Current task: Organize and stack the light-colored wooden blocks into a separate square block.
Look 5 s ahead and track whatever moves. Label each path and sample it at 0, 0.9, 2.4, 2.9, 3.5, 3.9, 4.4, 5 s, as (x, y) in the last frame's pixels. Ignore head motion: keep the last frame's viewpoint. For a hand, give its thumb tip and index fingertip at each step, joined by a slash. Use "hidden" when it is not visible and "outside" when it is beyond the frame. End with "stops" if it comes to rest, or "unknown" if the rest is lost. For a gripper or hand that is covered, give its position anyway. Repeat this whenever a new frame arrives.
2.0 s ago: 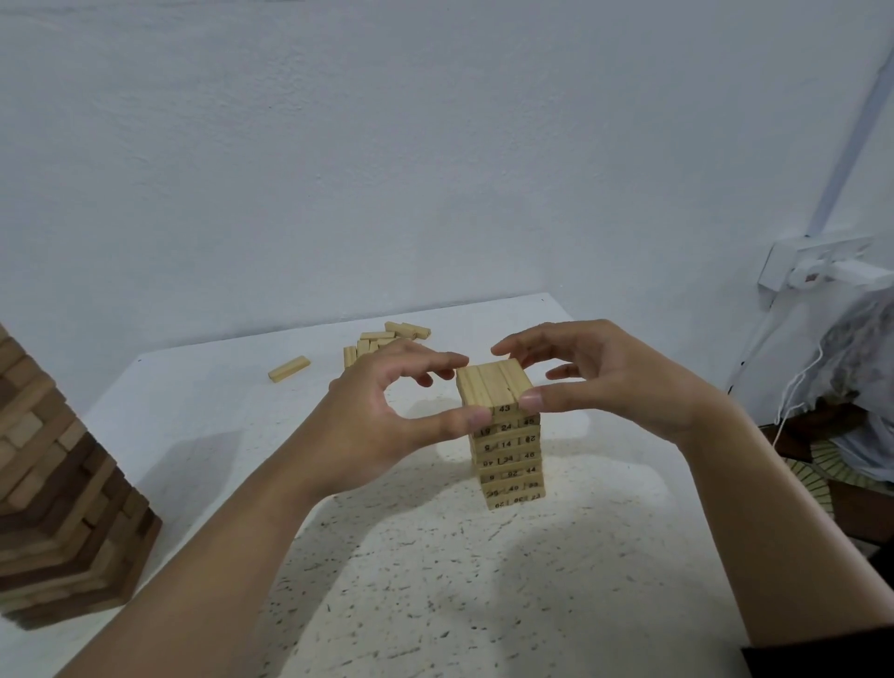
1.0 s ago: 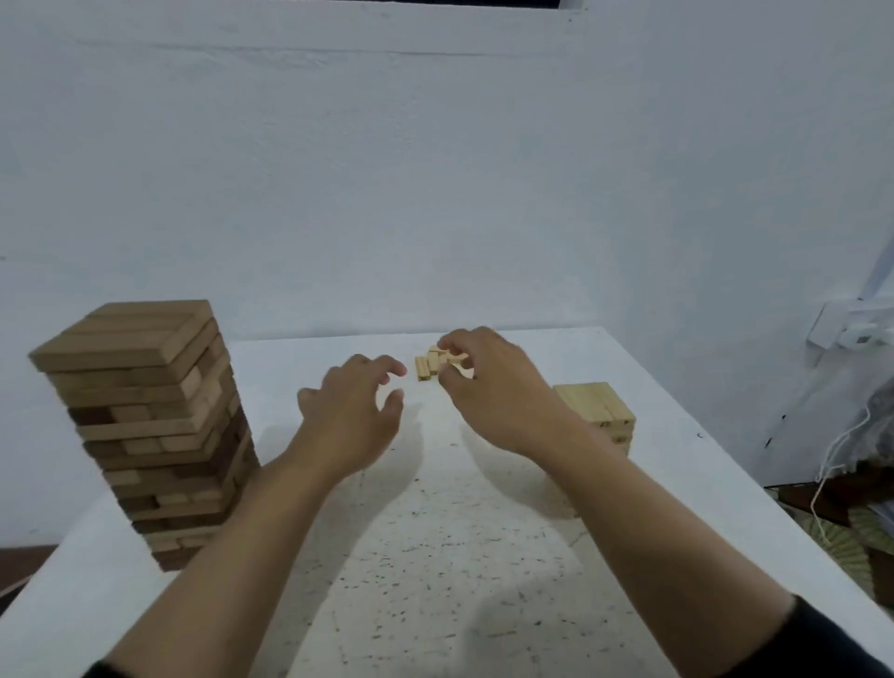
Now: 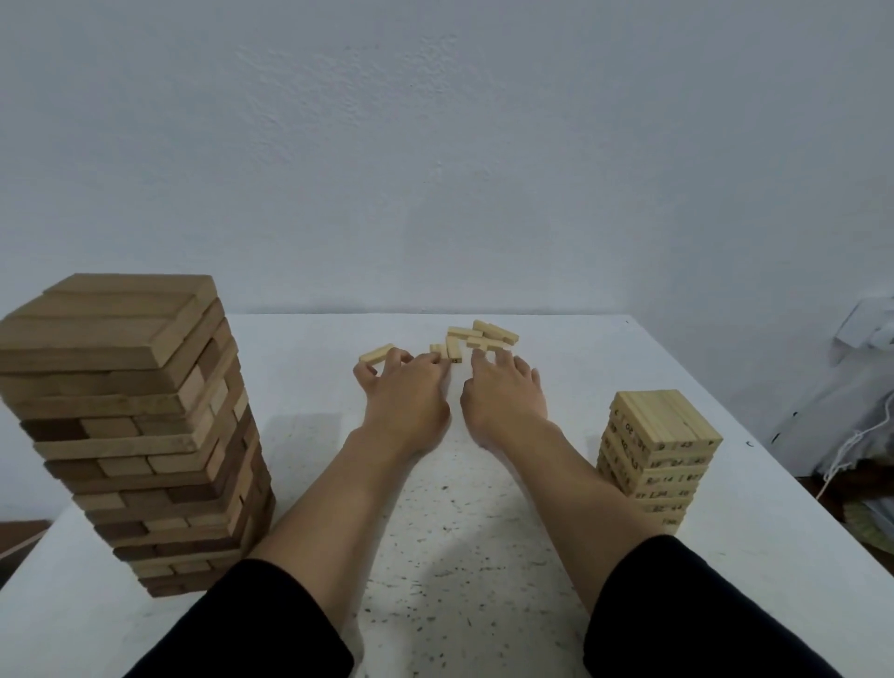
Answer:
set of three light wooden blocks: (450, 352) (445, 452) (450, 521) (446, 526) (443, 515) stops
left hand: (423, 391)/(446, 385) (440, 474)/(447, 489) (465, 571)/(445, 484) (460, 554)/(439, 475) (468, 546)/(447, 483) (467, 544)/(444, 490) (435, 534)/(441, 476) (430, 534)/(432, 486)
right hand: (473, 388)/(480, 352) (473, 490)/(462, 474) (473, 515)/(450, 460) (485, 503)/(449, 456) (469, 519)/(459, 462) stops

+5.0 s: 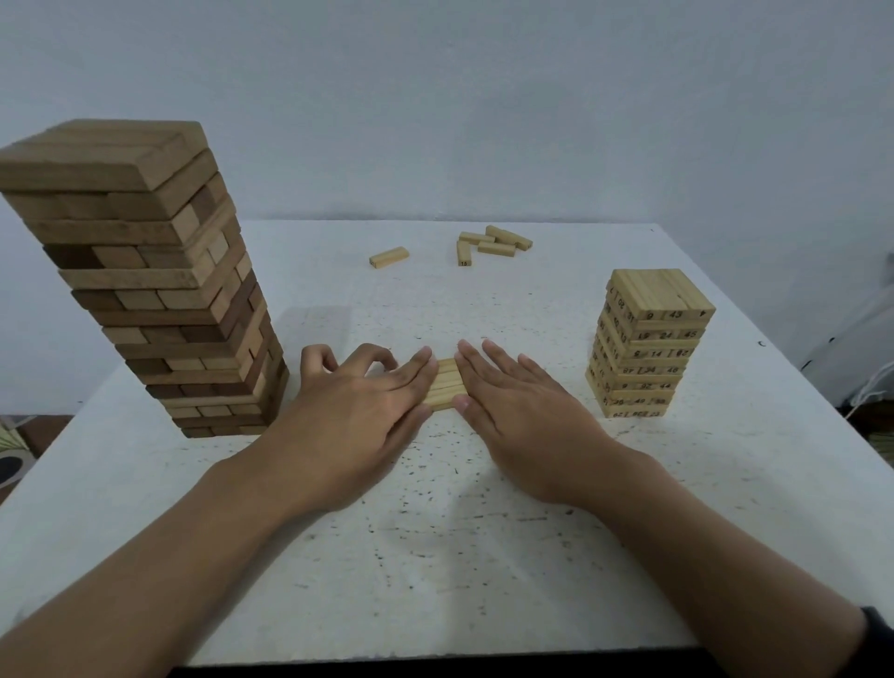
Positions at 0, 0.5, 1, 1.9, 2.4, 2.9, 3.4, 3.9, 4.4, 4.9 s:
set of three light wooden blocks: (444, 384) (444, 383) (445, 400) (447, 402) (442, 350) (570, 209) (676, 258) (680, 272) (680, 274) (697, 269)
left hand: (425, 399)/(431, 366) (430, 399)/(442, 361) (444, 424)/(446, 371) (443, 427)/(439, 382) (430, 370)/(433, 335) (549, 231)/(536, 202) (684, 284)/(652, 248) (702, 292)/(654, 259) (698, 290)/(646, 244) (676, 288)/(628, 231)
right hand: (460, 393)/(454, 346) (443, 397)/(442, 341) (454, 415)/(444, 374) (457, 424)/(450, 371) (452, 370)/(445, 335) (583, 233)/(564, 197) (683, 281)/(659, 248) (696, 297)/(659, 260) (700, 299)/(665, 252) (786, 265)/(701, 241)

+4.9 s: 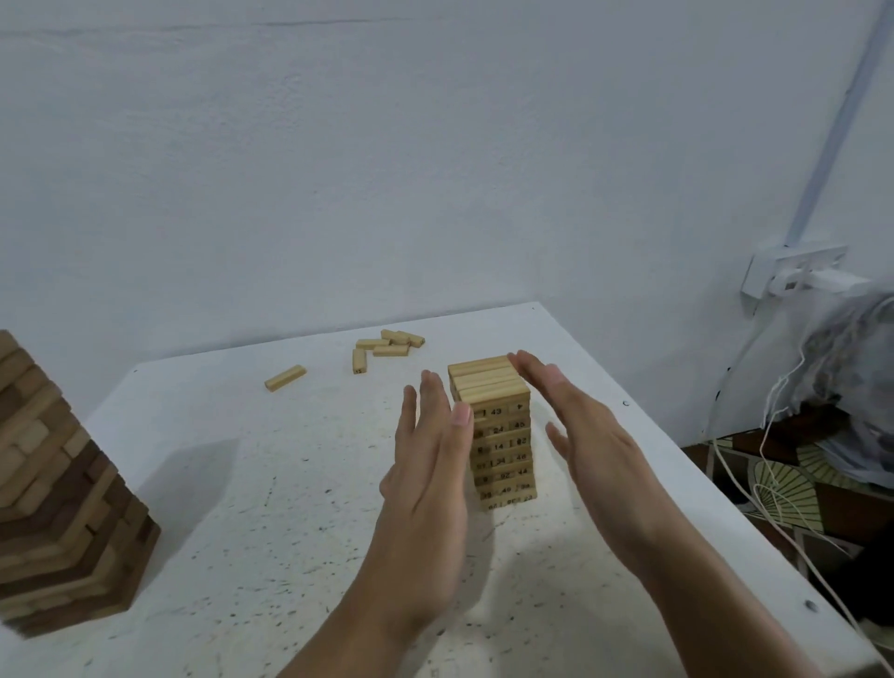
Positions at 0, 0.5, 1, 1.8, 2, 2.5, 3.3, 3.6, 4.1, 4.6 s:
set of three light wooden blocks: (359, 361) (359, 361) (359, 361) (359, 361) (359, 361) (359, 361) (359, 361) (359, 361) (356, 359) (345, 379)
right hand: (556, 365)/(511, 344) (550, 379)/(506, 339) (535, 386)/(502, 349) (530, 387)/(500, 349) (533, 389)/(500, 349) (539, 376)/(512, 337) (311, 355)/(302, 339) (342, 381)/(354, 361) (356, 368)/(360, 361) (347, 391)/(352, 386)

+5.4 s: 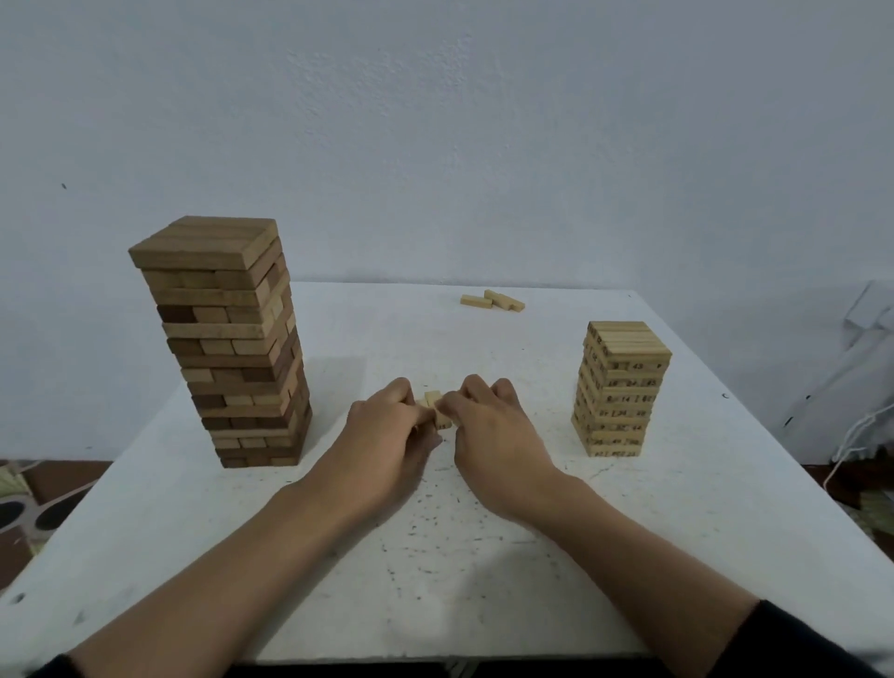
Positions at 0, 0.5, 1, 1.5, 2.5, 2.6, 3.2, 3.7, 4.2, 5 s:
set of three light wooden blocks: (437, 410) (435, 435) (437, 434) (437, 440) (439, 444) (441, 445) (441, 453) (445, 420) (543, 305) (631, 323)
light wooden block: (417, 385) (423, 450) (423, 447) (420, 442) (421, 444) (423, 446) (423, 453) (424, 421) (517, 306) (610, 322)
left hand: (440, 424)/(443, 436) (448, 456)/(439, 448) (450, 455)/(435, 446) (445, 461)/(433, 424) (443, 466)/(431, 418) (442, 465)/(434, 421) (449, 478)/(442, 431) (452, 454)/(440, 394) (561, 334)/(543, 281) (664, 341)/(627, 308)
right hand: (465, 428)/(438, 406) (463, 448)/(439, 417) (478, 435)/(461, 447) (467, 452)/(443, 420) (450, 465)/(446, 416) (450, 467)/(445, 423) (449, 475)/(440, 434) (456, 448)/(448, 392) (559, 337)/(540, 286) (652, 342)/(626, 311)

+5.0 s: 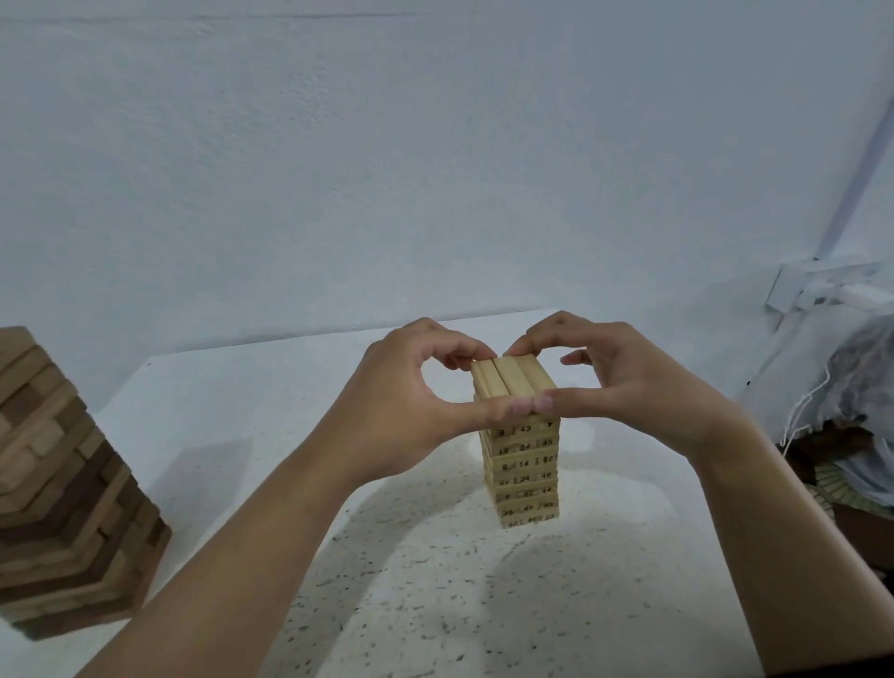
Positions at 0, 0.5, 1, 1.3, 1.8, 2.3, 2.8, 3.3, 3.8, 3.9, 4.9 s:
set of three light wooden blocks: (388, 353) (388, 353) (388, 353) (388, 353) (388, 353) (421, 340) (407, 376) (396, 424) (393, 422) (393, 422) (351, 464)
left hand: (534, 409)/(507, 359) (534, 413)/(505, 362) (531, 417)/(500, 353) (454, 353)/(452, 347) (389, 361)/(393, 344) (405, 357)/(419, 342) (391, 382)/(399, 382) (368, 430)/(389, 437) (347, 383)/(364, 382) (354, 412)/(377, 400) (290, 527)/(327, 472)
right hand: (533, 401)/(508, 362) (531, 405)/(507, 368) (541, 401)/(512, 357) (554, 331)/(534, 341) (481, 360)/(477, 359) (462, 349)/(435, 345) (452, 376)/(430, 377) (455, 376)/(439, 383) (390, 333)/(392, 345) (391, 349)/(396, 362) (374, 509)/(367, 493)

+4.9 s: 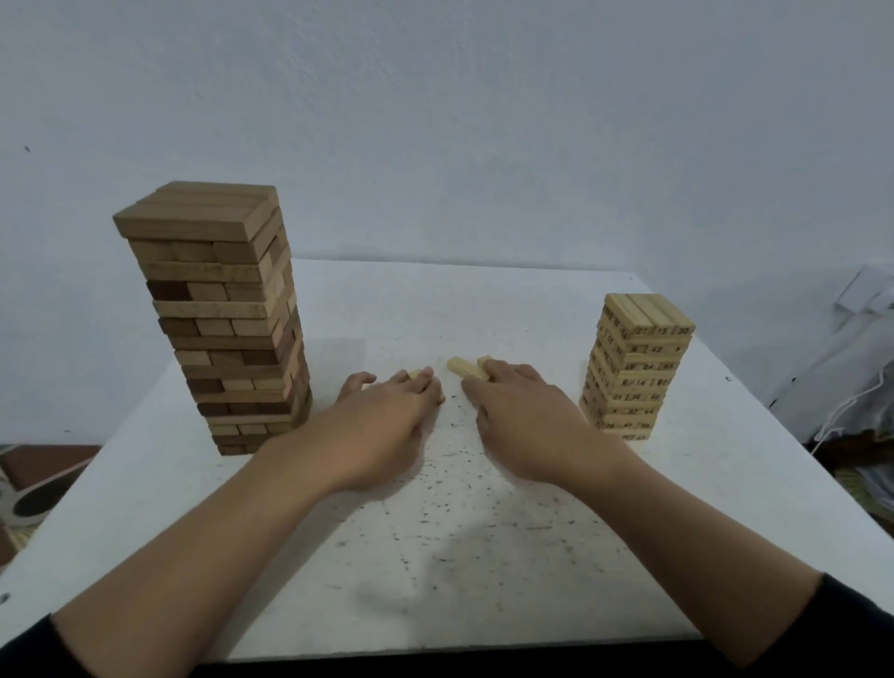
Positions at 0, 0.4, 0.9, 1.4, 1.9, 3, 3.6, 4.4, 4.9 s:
set of three light wooden blocks: (464, 369) (455, 379) (446, 401) (448, 405) (449, 411) (452, 419) (447, 411) stops
left hand: (418, 408)/(443, 371) (438, 404)/(444, 369) (453, 418)/(453, 384) (453, 416)/(448, 379) (458, 430)/(447, 380) (458, 436)/(449, 394) (455, 423)/(415, 372) stops
right hand: (487, 406)/(474, 395) (484, 397)/(465, 381) (467, 415)/(450, 402) (461, 420)/(452, 377) (468, 427)/(454, 376) (481, 410)/(457, 394) (464, 427)/(470, 377) stops

